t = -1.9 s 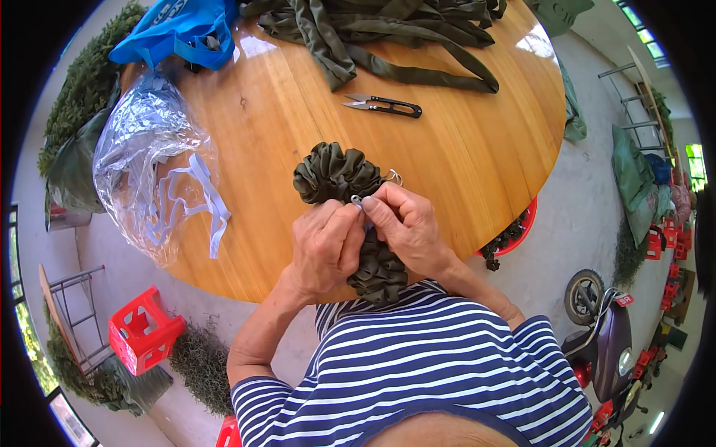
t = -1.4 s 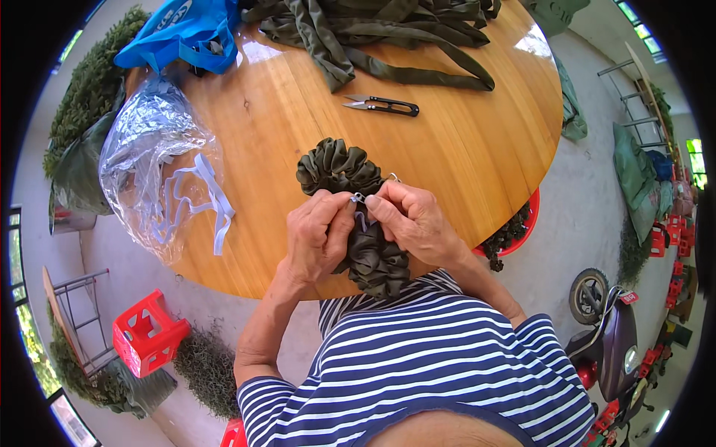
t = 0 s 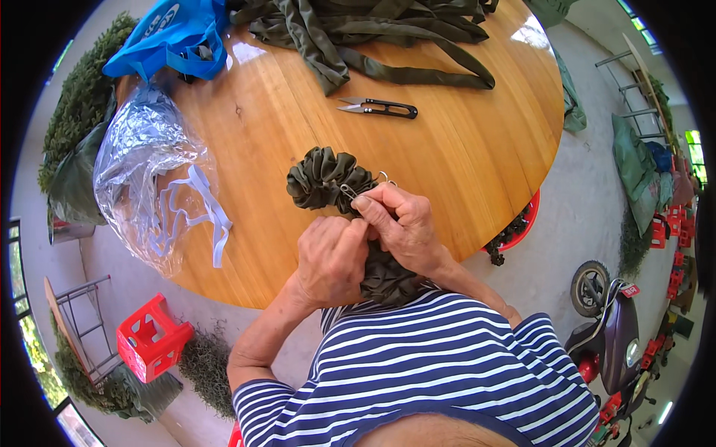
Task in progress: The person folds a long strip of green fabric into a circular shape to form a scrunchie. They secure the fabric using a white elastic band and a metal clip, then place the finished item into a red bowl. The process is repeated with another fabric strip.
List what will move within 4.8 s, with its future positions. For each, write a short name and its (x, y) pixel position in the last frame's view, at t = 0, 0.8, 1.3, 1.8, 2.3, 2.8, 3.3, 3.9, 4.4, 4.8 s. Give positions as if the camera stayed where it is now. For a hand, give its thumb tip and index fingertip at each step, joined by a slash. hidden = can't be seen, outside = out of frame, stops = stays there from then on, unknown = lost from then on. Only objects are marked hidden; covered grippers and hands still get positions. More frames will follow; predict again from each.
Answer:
olive green scrunchie: (386, 279) (341, 298) (345, 309) (338, 309) (342, 307) (348, 310) (354, 315) (353, 313) (348, 310) (371, 291)
olive green scrunchie: hidden (391, 258) (392, 230) (390, 217) (370, 215) stops
black thread snips: (379, 108) (379, 108) (379, 108) (379, 108) (379, 108) (425, 142) (390, 261) (373, 249) (398, 163) (384, 127)
thin metal threading rod: (349, 192) (429, 97) stops
left hand: (362, 234)/(365, 224) (344, 244)/(351, 246) (346, 274)/(354, 276) (340, 275)/(346, 278) (345, 270)/(351, 275) (351, 284)/(352, 280) (357, 293)/(358, 288) (359, 291)/(360, 287) (351, 288)/(351, 285) (361, 277)/(360, 268)
right hand: (363, 198)/(361, 204) (378, 229)/(376, 213) (384, 225)/(375, 213) (385, 241)/(373, 233) (400, 147)/(400, 123) (433, 153)/(423, 149) (404, 257)/(402, 287) (377, 244)/(397, 268) (400, 169)/(407, 195) (368, 261)/(355, 242)

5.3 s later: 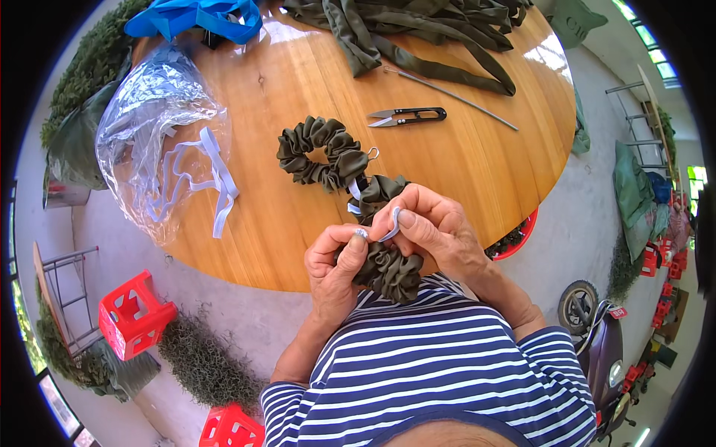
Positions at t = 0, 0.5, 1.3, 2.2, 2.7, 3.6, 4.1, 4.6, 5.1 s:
olive green scrunchie: (388, 272) (392, 287) (390, 295) (414, 277) (411, 297) (394, 294) (398, 274) (414, 259) (408, 278)
left hand: (358, 239)/(370, 238) (398, 248)/(403, 235) (382, 254)/(380, 250) (383, 239)/(380, 237) (408, 273)/(399, 241) (385, 289)/(381, 271) (392, 266)/(395, 260) (411, 270)/(406, 244) (413, 275)/(413, 249)
right hand: (401, 213)/(387, 222) (391, 238)/(390, 245) (394, 237)/(385, 238) (421, 237)/(411, 228) (430, 273)/(409, 263) (416, 302)/(421, 291) (414, 260)/(424, 252) (427, 234)/(435, 227) (425, 257)/(427, 253)

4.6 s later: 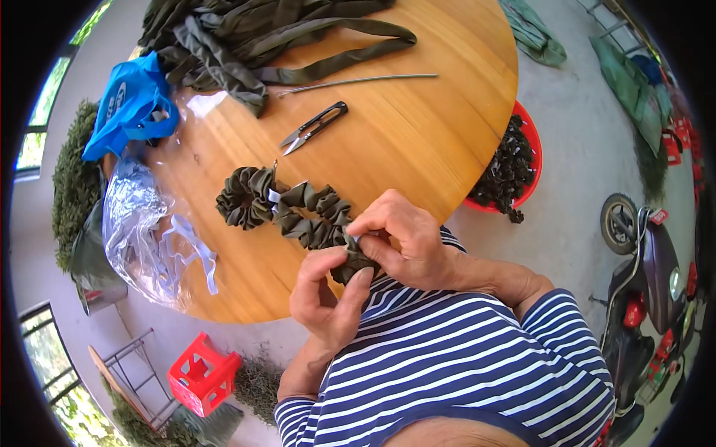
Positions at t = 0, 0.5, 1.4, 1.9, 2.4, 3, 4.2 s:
olive green scrunchie: (354, 263) (364, 279) (375, 295) (478, 211) hidden hidden hidden
olive green scrunchie: (313, 216) (313, 216) (313, 216) (313, 216) (313, 216) (325, 225) (314, 233)
left hand: (359, 273)/(339, 253) (368, 275)/(362, 250) (346, 277)/(347, 272) (405, 284)/(407, 264) (317, 286)/(320, 276) (311, 226)/(288, 215) (297, 230)/(293, 206)
right hand: (363, 233)/(359, 227) (375, 254)/(372, 250) (376, 275)/(395, 265) (498, 215)/(506, 216) (510, 98)/(510, 103) (296, 196)/(289, 190) (290, 203)/(291, 192)

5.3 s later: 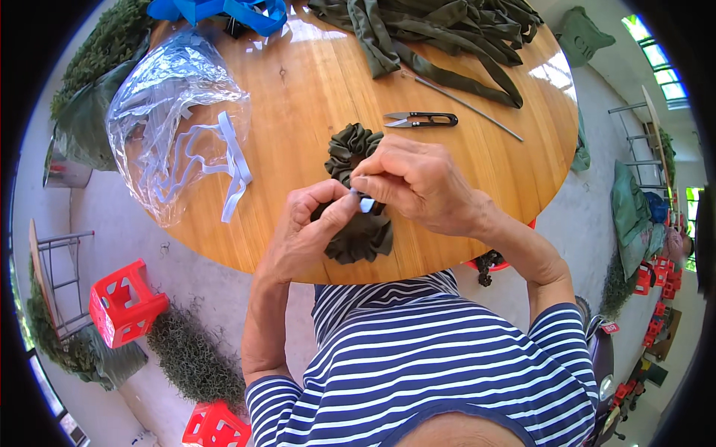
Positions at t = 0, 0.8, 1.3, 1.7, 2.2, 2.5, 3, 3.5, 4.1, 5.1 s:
olive green scrunchie: (358, 232) (327, 282) (310, 303) (332, 294) (351, 289) (360, 288) (366, 293) (364, 292) (361, 290) (386, 295)
olive green scrunchie: (354, 152) (338, 183) (350, 176) (338, 201) stops
black thread snips: (422, 120) (422, 120) (422, 120) (422, 120) (417, 232) (373, 251) (366, 253) (367, 256) (396, 224) (401, 156)
left hand: (355, 205)/(354, 215) (340, 256)/(342, 258) (331, 292)/(331, 290) (343, 275)/(343, 274) (351, 279)/(352, 273) (355, 284)/(355, 275) (360, 289)/(357, 277) (359, 286)/(356, 276) (356, 280)/(356, 271) (383, 284)/(387, 276)
right hand: (365, 187)/(367, 175) (370, 222)/(362, 213) (380, 203)/(369, 203) (429, 135)/(428, 105) (425, 216)/(415, 238) (381, 243)/(395, 276) (368, 235)/(387, 270) (364, 240)/(386, 277) (398, 209)/(407, 240) (401, 261)/(390, 240)

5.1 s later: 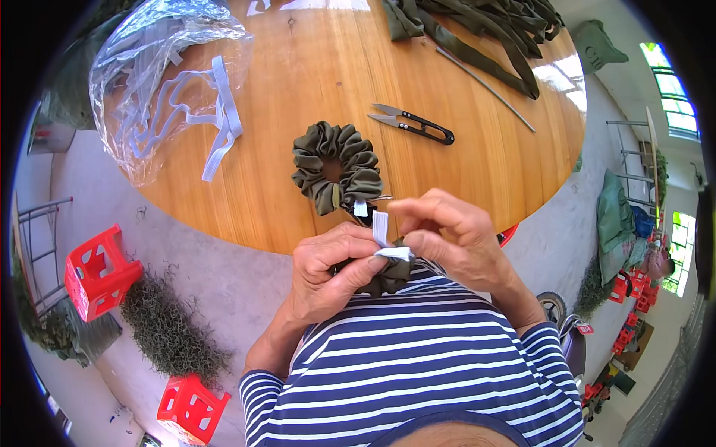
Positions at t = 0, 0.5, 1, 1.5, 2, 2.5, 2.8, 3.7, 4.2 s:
olive green scrunchie: (383, 275) (409, 273) (410, 283) (420, 279) (408, 282) (418, 308) (429, 298) hidden hidden
olive green scrunchie: (337, 168) (337, 168) (337, 168) (337, 168) (337, 168) (337, 168) (337, 168) (337, 168) (354, 160)
black binder clip: (365, 212) (365, 212) (365, 212) (365, 212) (365, 212) (365, 212) (365, 212) (365, 212) (379, 205)
left hand: (383, 262)/(388, 254) (392, 247)/(392, 228) (400, 246)/(402, 227) (412, 269)/(417, 242) (407, 254)/(405, 227) (421, 285)/(426, 278) (396, 272)/(394, 268) (335, 219)/(369, 196) (363, 204)/(366, 191)
right hand: (406, 239)/(395, 213) (419, 204)/(407, 216) (414, 228)/(400, 236) (426, 252)/(431, 236) (425, 245)/(440, 246) (437, 286)/(448, 284) (460, 290)/(478, 287) (401, 247)/(416, 204) (376, 228)/(390, 189)

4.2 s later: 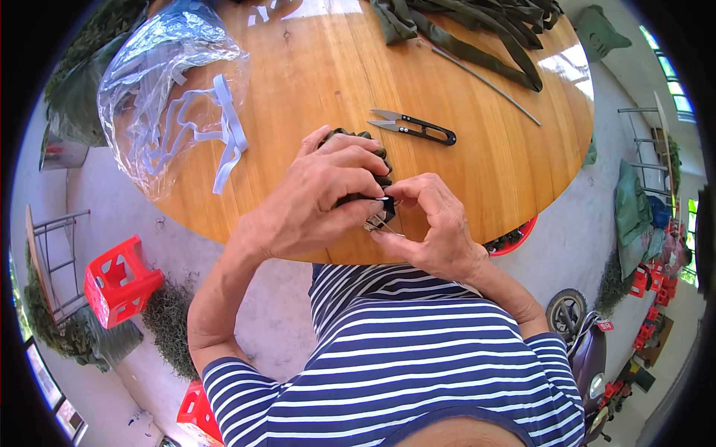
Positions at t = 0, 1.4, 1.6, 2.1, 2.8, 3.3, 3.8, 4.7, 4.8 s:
olive green scrunchie: (356, 168) (328, 159) (385, 197) (372, 201) (358, 206) (371, 201) (384, 209) (378, 214) (380, 205)
black binder clip: (383, 210) hidden (399, 196) (391, 197) (437, 86) stops
left hand: (367, 210)/(369, 197) (423, 166)/(419, 164) (380, 149)/(380, 148) (367, 151)/(360, 153) (338, 134)/(337, 141) (340, 130)/(338, 140) (350, 136)/(346, 147) (396, 153)/(396, 156) (384, 144)/(389, 135)
right hand: (382, 232)/(394, 194) (395, 213)/(396, 179) (407, 216)/(404, 174) (391, 197)/(399, 168) (430, 139)/(445, 111) (418, 148)/(423, 144) (373, 184)/(379, 167) (384, 185)/(375, 185) (387, 163)/(383, 167)

